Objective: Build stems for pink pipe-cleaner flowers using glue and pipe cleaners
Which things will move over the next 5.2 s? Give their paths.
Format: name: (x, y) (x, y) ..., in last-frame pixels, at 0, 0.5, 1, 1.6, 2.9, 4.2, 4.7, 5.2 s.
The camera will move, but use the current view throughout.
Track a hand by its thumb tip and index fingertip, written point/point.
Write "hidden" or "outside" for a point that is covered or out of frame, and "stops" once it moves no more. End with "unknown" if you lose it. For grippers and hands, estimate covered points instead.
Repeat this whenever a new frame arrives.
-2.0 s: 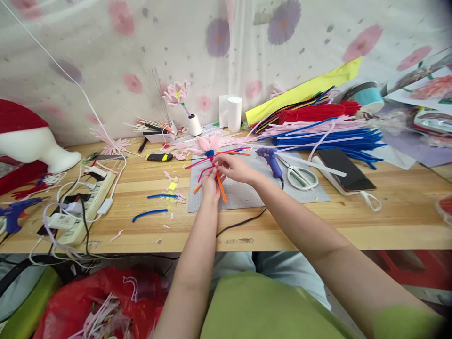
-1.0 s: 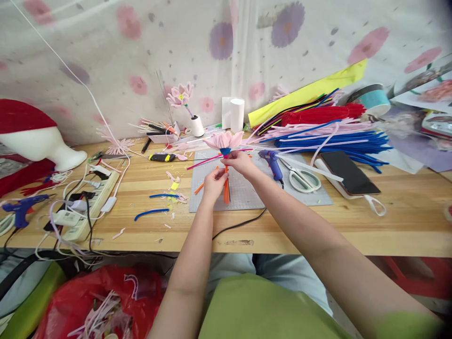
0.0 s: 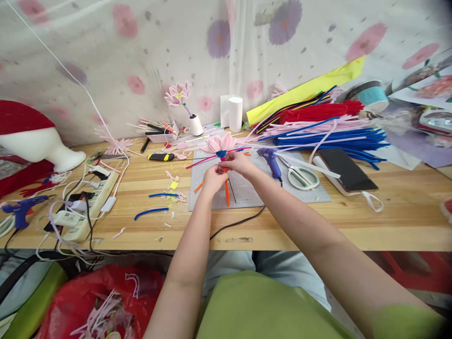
pink pipe-cleaner flower with blue base: (221, 153) (221, 154) (223, 153) (225, 150) (211, 148) (216, 149) (215, 147) (225, 150)
magenta pipe cleaner: (223, 167) (222, 165) (224, 162) (238, 170) (218, 163) (218, 159) (219, 158) (228, 162)
left hand: (227, 175)/(226, 172) (229, 177)/(227, 170) (225, 180)/(224, 172) (227, 176)/(228, 173) (217, 165)/(218, 168) (220, 165)/(223, 167) (222, 167)/(221, 162) (229, 166)/(231, 166)
right hand: (219, 165)/(226, 163) (218, 166)/(224, 164) (219, 164)/(226, 162) (220, 160)/(227, 160) (225, 164)/(228, 167) (221, 158)/(220, 161) (224, 170)/(223, 169) (232, 163)/(232, 162)

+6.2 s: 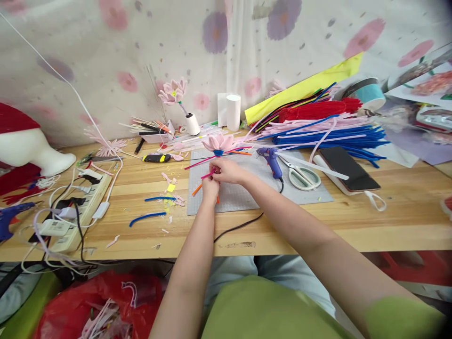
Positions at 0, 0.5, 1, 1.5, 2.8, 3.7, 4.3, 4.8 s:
pink pipe-cleaner flower with blue base: (218, 152) (207, 150) (211, 148) (218, 147) (214, 150) (229, 153) (212, 149) (224, 148)
magenta pipe cleaner: (209, 174) (214, 164) (216, 162) (220, 160) (218, 164) (216, 175) (216, 162) (225, 161)
left hand: (218, 175)/(218, 179) (212, 168)/(213, 167) (218, 172)/(217, 170) (223, 169)/(224, 168) (221, 173)/(221, 171) (226, 174)/(227, 175) (219, 172)/(218, 168) (226, 173)/(226, 166)
right hand: (214, 175)/(212, 173) (221, 164)/(221, 168) (219, 174)/(218, 173) (224, 166)/(224, 166) (223, 169)/(225, 172) (217, 177)/(214, 174) (223, 168)/(225, 171) (224, 173)/(225, 172)

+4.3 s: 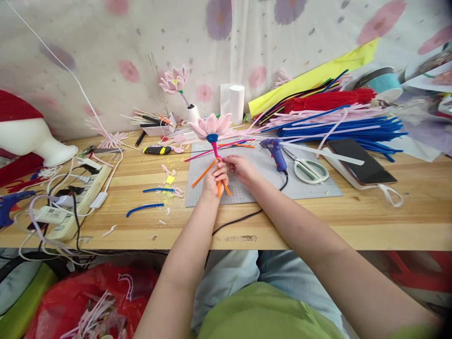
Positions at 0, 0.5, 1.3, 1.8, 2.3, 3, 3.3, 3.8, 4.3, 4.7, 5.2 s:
pink pipe-cleaner flower with blue base: (213, 137) (225, 137) (221, 142) (215, 141) (215, 144) (221, 142) (222, 143) (232, 141) (233, 144) (231, 145) (217, 141)
magenta pipe cleaner: (216, 153) (227, 152) (219, 156) (216, 155) (217, 157) (221, 153) (223, 154) (229, 152) (227, 155) (228, 152) (218, 154)
left hand: (219, 163)/(219, 158) (227, 164)/(227, 156) (222, 165)/(226, 162) (216, 162)/(221, 163) (219, 162)/(221, 163) (219, 165)/(216, 155) (224, 164)/(225, 156) (229, 164)/(230, 162) (224, 165)/(230, 166) (223, 164)/(228, 166) (218, 164)/(216, 162)
right hand: (224, 159)/(226, 162) (225, 164)/(226, 163) (216, 167)/(220, 164) (220, 159)/(221, 164) (223, 160)/(221, 163) (225, 161)/(221, 166) (228, 161)/(222, 160) (228, 157)/(230, 154) (225, 156)/(231, 155) (220, 162)/(220, 164) (224, 163)/(228, 157)

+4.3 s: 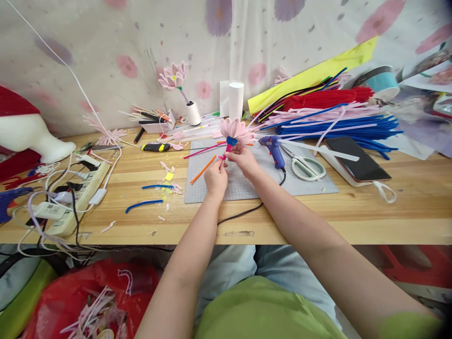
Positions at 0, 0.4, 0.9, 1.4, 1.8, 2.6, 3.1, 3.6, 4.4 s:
pink pipe-cleaner flower with blue base: (232, 141) (230, 142) (216, 138) (220, 134) (234, 138) (230, 143) (228, 141) (228, 143) (232, 142)
magenta pipe cleaner: (226, 153) (227, 149) (216, 151) (220, 148) (231, 149) stops
left hand: (223, 162)/(228, 163) (222, 161)/(226, 163) (217, 161)/(214, 159) (222, 163)/(221, 159) (225, 161)/(229, 161) (231, 163)/(232, 167) (228, 160)/(231, 164) (231, 161)/(231, 165) (230, 159)/(233, 161)
right hand: (224, 153)/(229, 152) (218, 159)/(219, 161) (223, 160)/(227, 154) (224, 159)/(225, 154) (228, 151)/(226, 155) (223, 157)/(232, 159) (226, 152)/(227, 156) (225, 154)/(231, 157) (229, 151)/(233, 156)

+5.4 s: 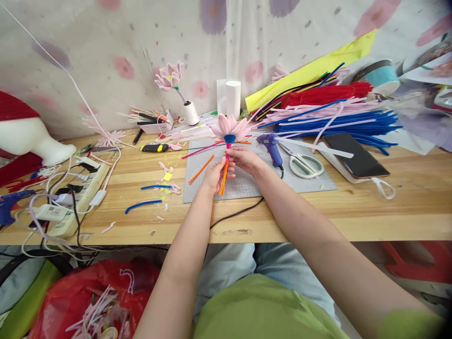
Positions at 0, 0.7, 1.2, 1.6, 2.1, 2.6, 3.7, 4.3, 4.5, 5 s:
pink pipe-cleaner flower with blue base: (230, 138) (225, 140) (226, 141) (225, 141) (230, 139) (227, 138) (224, 134) (221, 132) stops
magenta pipe cleaner: (228, 149) (225, 150) (227, 150) (226, 150) (229, 148) (226, 151) (223, 146) (222, 144) stops

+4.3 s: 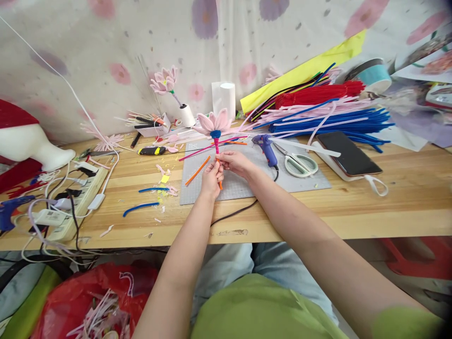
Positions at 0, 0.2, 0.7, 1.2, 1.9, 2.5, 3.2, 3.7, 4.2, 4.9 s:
pink pipe-cleaner flower with blue base: (215, 135) (216, 133) (213, 135) (216, 139) (178, 145) (171, 146) (172, 146) (199, 138) (198, 144) (183, 148)
magenta pipe cleaner: (217, 146) (218, 145) (215, 145) (216, 150) (183, 155) (178, 157) (179, 156) (201, 151) (201, 153) (187, 157)
magenta pipe cleaner: (211, 147) (211, 147) (211, 147) (211, 147) (211, 147) (216, 141) (207, 158) (253, 172) (237, 185) (196, 224)
left hand: (221, 160)/(222, 164) (221, 160)/(223, 163) (219, 163)/(219, 161) (219, 160)/(220, 162) (188, 159)/(192, 166) (184, 163)/(187, 164) (180, 159)/(188, 161) (204, 157)/(207, 160) (207, 156)/(210, 158) (195, 156)/(197, 158)
right hand: (215, 156)/(219, 161) (217, 155)/(221, 159) (216, 152)/(220, 159) (214, 157)/(219, 161) (218, 159)/(216, 159) (197, 143)/(194, 144) (210, 160)/(210, 164) (219, 164)/(217, 164) (217, 160)/(220, 160) (260, 161)/(273, 165)

